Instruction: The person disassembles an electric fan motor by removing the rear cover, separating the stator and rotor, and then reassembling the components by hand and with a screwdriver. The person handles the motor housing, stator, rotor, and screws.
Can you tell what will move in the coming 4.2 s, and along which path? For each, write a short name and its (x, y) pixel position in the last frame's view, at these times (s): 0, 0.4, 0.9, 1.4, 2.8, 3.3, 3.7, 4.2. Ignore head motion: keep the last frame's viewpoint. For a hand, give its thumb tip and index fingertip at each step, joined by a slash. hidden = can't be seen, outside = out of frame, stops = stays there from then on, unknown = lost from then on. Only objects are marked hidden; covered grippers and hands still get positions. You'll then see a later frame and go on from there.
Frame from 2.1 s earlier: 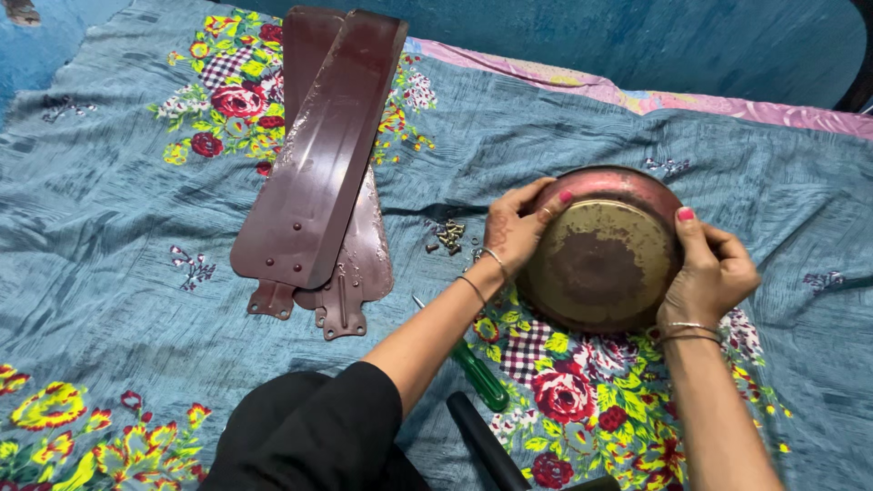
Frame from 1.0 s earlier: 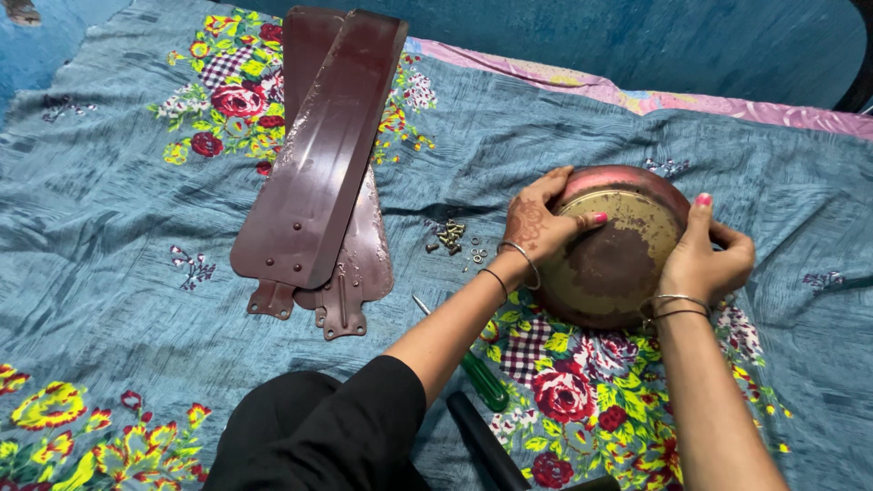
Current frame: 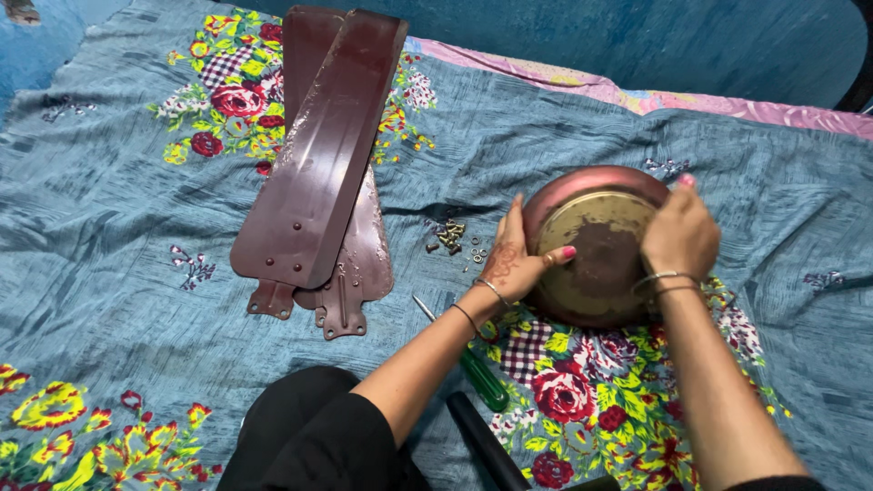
maroon round motor cover: (600, 247) (599, 248) (608, 246) (610, 249) (622, 245) (654, 217) (630, 260) (588, 250)
brass motor housing with copper stator and shaft: hidden hidden hidden hidden hidden (642, 171) (620, 228) (581, 218)
left hand: (577, 254)/(515, 189) (562, 247)/(530, 200) (541, 236)/(536, 207) (580, 252)/(557, 197) (606, 244)/(585, 214) (629, 250)/(606, 174) (637, 294)/(627, 227) (591, 277)/(591, 203)
right hand: (688, 173)/(671, 197) (624, 194)/(672, 181) (562, 274)/(562, 215) (590, 217)/(646, 172) (695, 165)/(690, 194) (773, 179)/(721, 171) (713, 206)/(664, 218) (601, 191)/(621, 204)

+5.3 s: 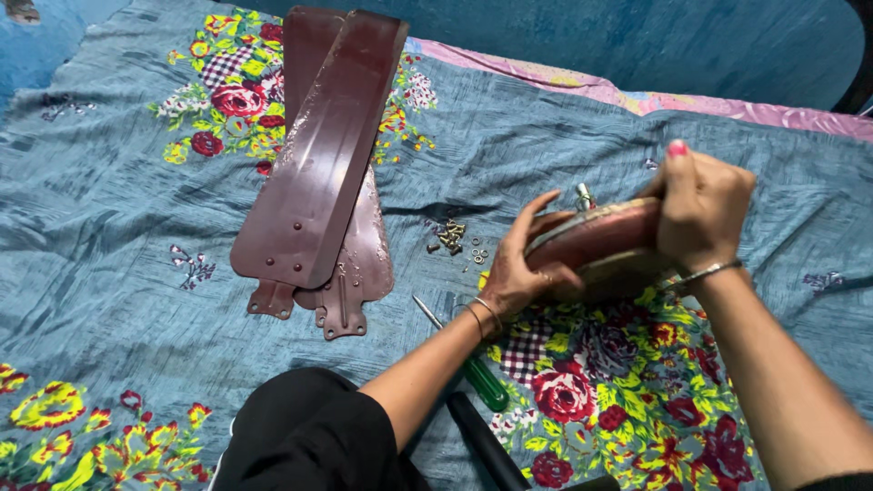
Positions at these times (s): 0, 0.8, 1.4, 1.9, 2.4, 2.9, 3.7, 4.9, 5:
maroon round motor cover: (604, 252) (615, 322) (543, 249) (640, 262) (659, 297) (656, 290) (654, 297) (723, 247) (721, 217)
brass motor housing with copper stator and shaft: (593, 218) (601, 285) (508, 246) (525, 249) (508, 242) (488, 224) (490, 219) (473, 210) (477, 212)
left hand: (577, 287)/(554, 196) (587, 222)/(609, 246) (509, 222)/(544, 220) (503, 227)/(537, 216) (487, 228)/(512, 216) (471, 220)/(495, 206) (468, 211)/(491, 195) (473, 194)/(499, 177) (471, 197)/(497, 180)
right hand: (680, 147)/(656, 193) (684, 220)/(664, 216) (515, 212)/(585, 153) (718, 214)/(730, 176) (720, 275)/(717, 243) (708, 280)/(731, 246) (561, 257)/(570, 248) (736, 216)/(728, 210) (833, 206)/(778, 189)

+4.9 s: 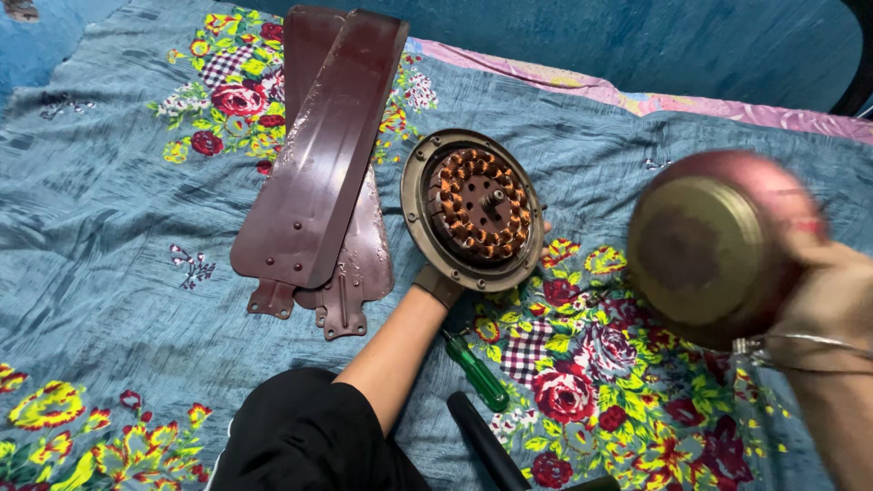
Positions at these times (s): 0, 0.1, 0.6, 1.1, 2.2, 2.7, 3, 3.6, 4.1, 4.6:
maroon round motor cover: (723, 248) (721, 218) (524, 218) (536, 226) (538, 228) (553, 241) (575, 243) (601, 299) hidden hidden
brass motor housing with copper stator and shaft: (473, 210) (477, 213) (457, 219) (438, 226) (482, 227) (516, 233) (534, 232) (568, 257) (549, 271) (545, 270)
left hand: (473, 194)/(499, 177) (471, 198)/(497, 180) (491, 223)/(517, 206) (495, 226)/(520, 209) (542, 222)/(551, 180) (530, 210)/(556, 201) (545, 217)/(562, 210) (560, 205)/(554, 192) (591, 260)/(558, 206) (468, 186)/(479, 211)
right hand: (736, 217)/(729, 211) (834, 208)/(778, 190) (633, 204)/(598, 195) (648, 229)/(613, 218) (562, 220)/(596, 138) (601, 204)/(605, 158) (648, 146)/(602, 163) (620, 209)/(572, 198) (633, 260)/(597, 261) (548, 261)/(563, 219)

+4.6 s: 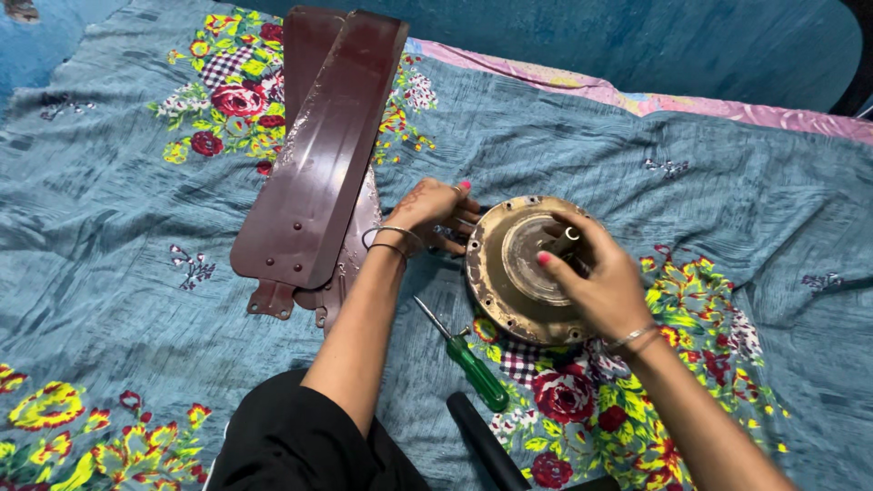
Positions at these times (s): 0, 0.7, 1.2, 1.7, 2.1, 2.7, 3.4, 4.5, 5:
brass motor housing with copper stator and shaft: (544, 269) (544, 271) (546, 272) (546, 273) (543, 273) (552, 283) (550, 282) (588, 246) (594, 240)
left hand: (467, 185)/(478, 210) (467, 170)/(480, 210) (477, 187)/(481, 220) (470, 221)/(482, 222) (472, 241)/(479, 226) (487, 240)/(492, 230) (445, 169)/(535, 210) (535, 233)/(530, 186) (534, 228)/(531, 185)
right hand: (547, 259)/(562, 217) (580, 181)/(559, 233) (576, 184)/(554, 233) (573, 191)/(554, 233) (529, 210)/(536, 258) (518, 272)/(531, 304) (539, 265)/(580, 266) (604, 185)/(599, 189) (599, 185)/(598, 188)

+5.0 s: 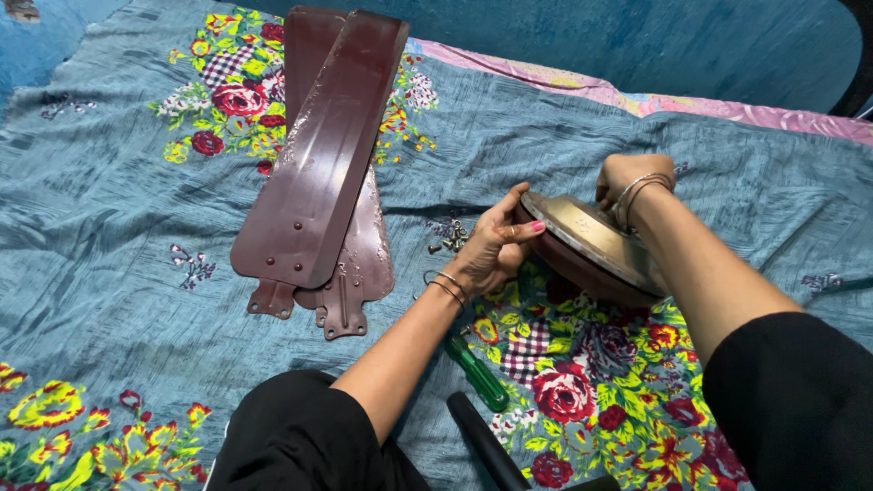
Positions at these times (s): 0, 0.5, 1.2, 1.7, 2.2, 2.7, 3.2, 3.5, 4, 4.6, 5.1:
maroon round motor cover: (584, 269) (583, 259) (579, 277) (569, 292) (565, 301) (567, 273) (566, 275) (579, 275) (598, 272) (574, 282) (561, 287)
brass motor housing with copper stator and shaft: (595, 241) (594, 235) (593, 248) (585, 255) (590, 257) (608, 244) (605, 253) (622, 256) (654, 250) (605, 263) (590, 268)
left hand: (535, 228)/(532, 186) (536, 218)/(526, 189) (534, 238)/(539, 198) (522, 254)/(530, 204) (515, 267)/(531, 199) (506, 262)/(529, 202) (532, 243)/(546, 195) (553, 245)/(561, 194) (567, 250)/(550, 188) (542, 245)/(530, 201) (526, 249)/(521, 205)
right hand: (600, 186)/(599, 189) (597, 184)/(597, 187) (601, 175)/(613, 175) (605, 169)/(628, 194) (618, 165)/(624, 192) (678, 163)/(692, 189) (678, 177)/(695, 207) (704, 183)/(720, 224) (712, 180)/(741, 210) (671, 186)/(683, 201) (652, 184)/(650, 200)

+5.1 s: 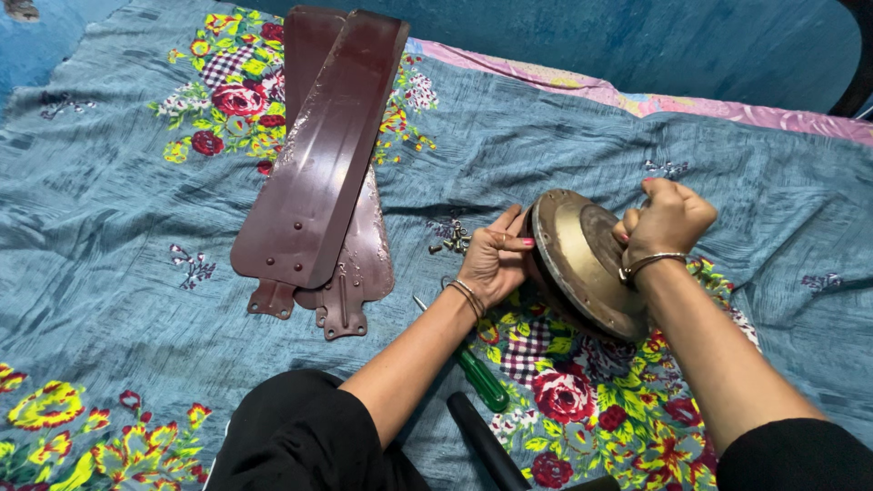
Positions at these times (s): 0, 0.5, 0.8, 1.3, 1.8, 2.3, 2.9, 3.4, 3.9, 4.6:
left hand: (527, 246)/(522, 203) (504, 217)/(538, 205) (502, 218)/(538, 206) (532, 228)/(532, 211) (528, 229)/(529, 213) (527, 231)/(521, 219) (426, 215)/(433, 213) (453, 223)/(457, 211) (452, 222)/(457, 216) (447, 219)/(450, 208)
right hand: (653, 181)/(651, 196) (659, 184)/(657, 218) (651, 184)/(647, 216) (600, 196)/(600, 234) (594, 204)/(601, 240) (571, 196)/(584, 225) (481, 219)/(461, 207) (464, 228)/(470, 218) (524, 219)/(521, 210) (526, 203)/(522, 194)

